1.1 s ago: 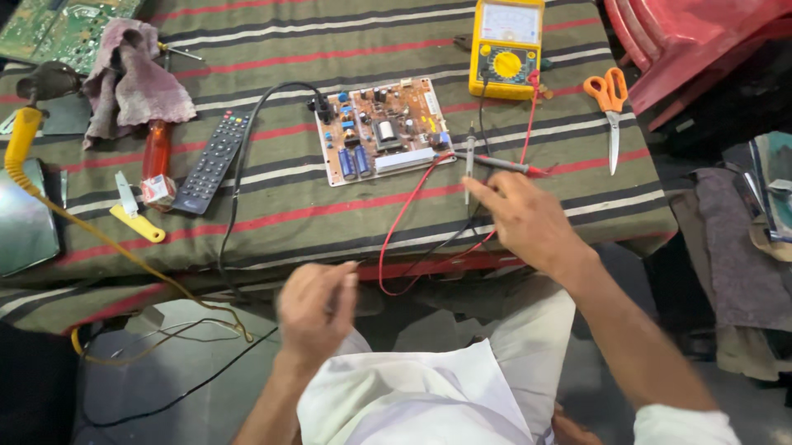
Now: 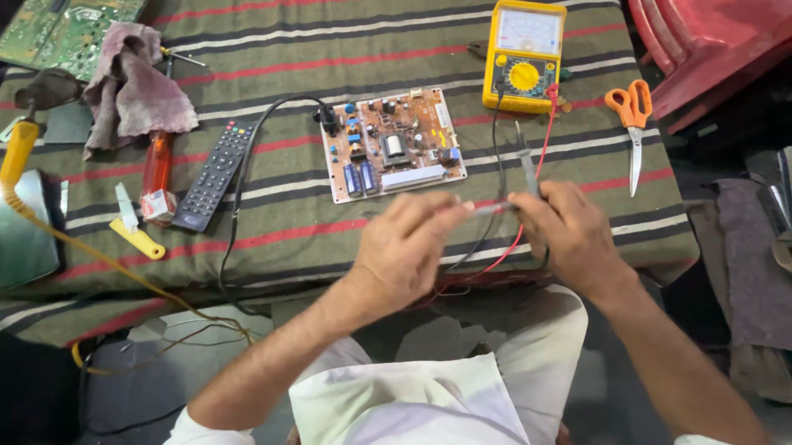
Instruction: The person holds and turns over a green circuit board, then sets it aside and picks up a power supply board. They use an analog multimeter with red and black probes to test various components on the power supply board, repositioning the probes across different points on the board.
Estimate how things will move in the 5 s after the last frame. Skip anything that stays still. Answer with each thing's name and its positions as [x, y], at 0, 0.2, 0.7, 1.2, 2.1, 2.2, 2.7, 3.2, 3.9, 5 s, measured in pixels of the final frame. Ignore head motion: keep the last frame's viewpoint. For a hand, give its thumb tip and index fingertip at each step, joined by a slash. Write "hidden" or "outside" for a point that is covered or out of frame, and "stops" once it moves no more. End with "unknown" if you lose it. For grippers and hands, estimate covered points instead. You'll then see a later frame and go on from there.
red-tipped multimeter probe: [483, 210] [477, 206] [463, 197] [487, 216] [479, 208] [485, 205] [325, 87] [328, 24] [356, 52] [371, 68]
black-tipped multimeter probe: [531, 179] [512, 194] [592, 20] [520, 58] [523, 42] [527, 39] [547, 40] [549, 42] [535, 167] [519, 161]
left hand: [445, 244]/[472, 213] [463, 257]/[497, 220] [466, 237]/[467, 202] [462, 232]/[472, 217] [465, 224]/[476, 201] [458, 221]/[480, 194] [344, 68]/[349, 56] [347, 3]/[343, 14] [368, 35]/[364, 45] [380, 50]/[363, 71]
right hand: [523, 218]/[516, 196] [508, 236]/[499, 215] [576, 74]/[555, 47] [553, 77]/[517, 73] [549, 82]/[540, 74] [544, 86]/[539, 75] [523, 77]/[538, 74] [530, 66]/[536, 50] [513, 165]/[512, 163] [493, 162]/[492, 166]

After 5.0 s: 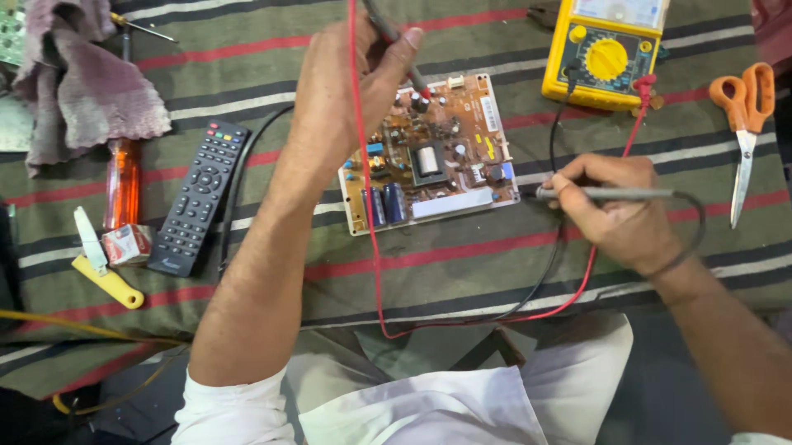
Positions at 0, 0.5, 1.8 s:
red-tipped multimeter probe: [396, 44] [399, 53] [402, 61]
left hand: [417, 34]/[390, 63] [421, 47]/[399, 66] [425, 56]/[399, 73]

